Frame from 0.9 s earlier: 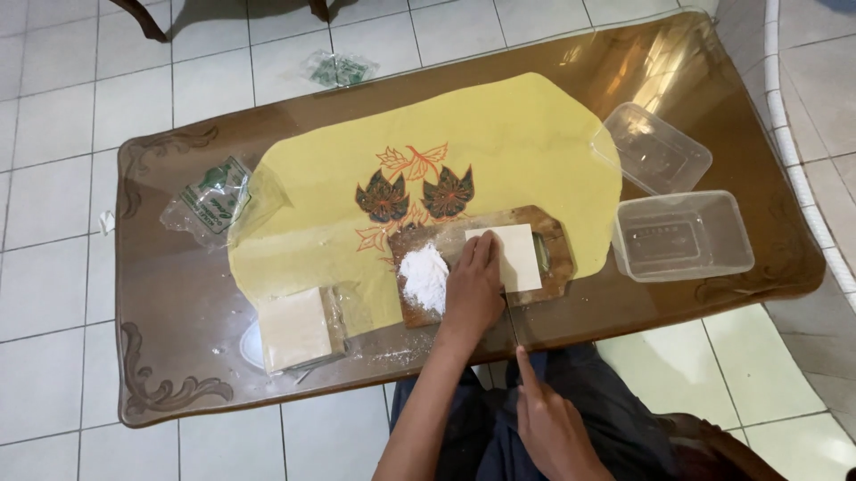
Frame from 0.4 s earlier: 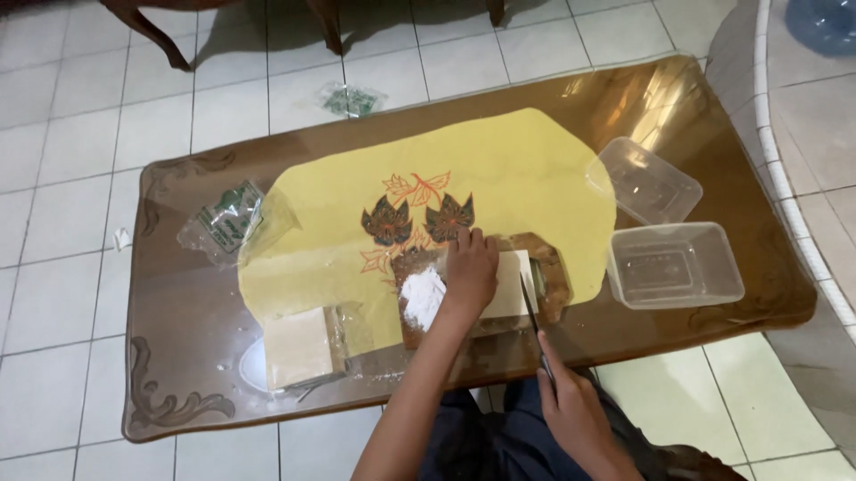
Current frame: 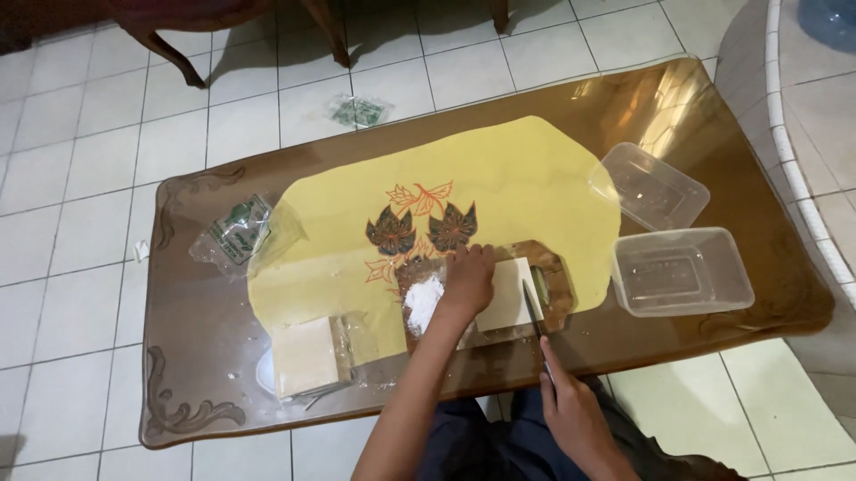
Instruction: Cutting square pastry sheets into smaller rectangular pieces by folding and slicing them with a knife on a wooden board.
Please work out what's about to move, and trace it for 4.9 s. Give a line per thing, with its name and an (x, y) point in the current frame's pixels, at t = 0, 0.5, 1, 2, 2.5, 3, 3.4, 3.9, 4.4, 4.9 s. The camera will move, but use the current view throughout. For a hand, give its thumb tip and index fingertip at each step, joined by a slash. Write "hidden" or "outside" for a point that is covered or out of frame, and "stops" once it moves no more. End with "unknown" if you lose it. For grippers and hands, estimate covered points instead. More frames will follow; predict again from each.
black-handled kitchen knife: (540, 334) (533, 335) (517, 321) (520, 317) (520, 318) (531, 317) (588, 322) (561, 332) (548, 324) (541, 329)
pale pastry sheet: (504, 294) (512, 300) (513, 298) (513, 299) (521, 298) (525, 292) (524, 301) (524, 306) (508, 305) (505, 305)
left hand: (475, 279)/(490, 257) (486, 279)/(496, 271) (487, 274)/(493, 276) (481, 274)/(486, 279) (504, 302)/(510, 300) (507, 339)/(506, 334) (514, 276)/(527, 256) (525, 292)/(517, 261) (502, 331)/(493, 299) (488, 326)/(487, 294)
right hand: (541, 381)/(543, 334) (538, 374)/(537, 333) (524, 360)/(521, 318) (523, 352)/(525, 312) (524, 351)/(526, 312) (535, 346)/(532, 312) (587, 349)/(595, 315) (563, 363)/(569, 329) (545, 352)/(548, 317) (539, 356)/(538, 315)

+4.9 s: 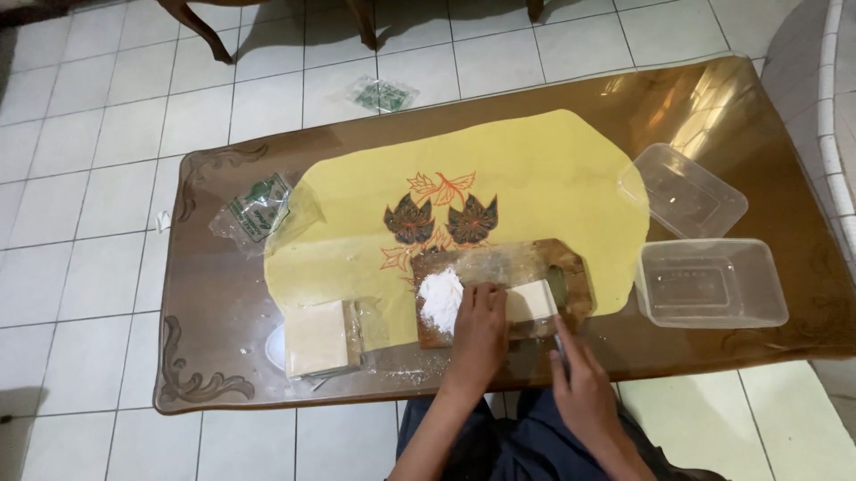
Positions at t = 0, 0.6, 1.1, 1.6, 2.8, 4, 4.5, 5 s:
black-handled kitchen knife: (556, 329) (528, 320) (529, 320) (530, 324) (523, 317) (560, 334) (607, 338) (635, 349)
pale pastry sheet: (522, 302) (520, 302) (521, 303) (521, 303) (524, 300) (531, 302) (546, 297) (582, 289)
left hand: (502, 321)/(504, 289) (505, 327)/(515, 307) (505, 328)/(515, 306) (500, 331)/(515, 303) (503, 320)/(511, 306) (500, 310)/(516, 296) (542, 317)/(538, 279) (571, 295)/(563, 286)
right hand: (553, 356)/(555, 314) (531, 365)/(529, 324) (533, 366)/(530, 325) (534, 371)/(530, 330) (524, 359)/(525, 319) (562, 370)/(564, 333) (607, 377)/(617, 341) (629, 389)/(646, 358)

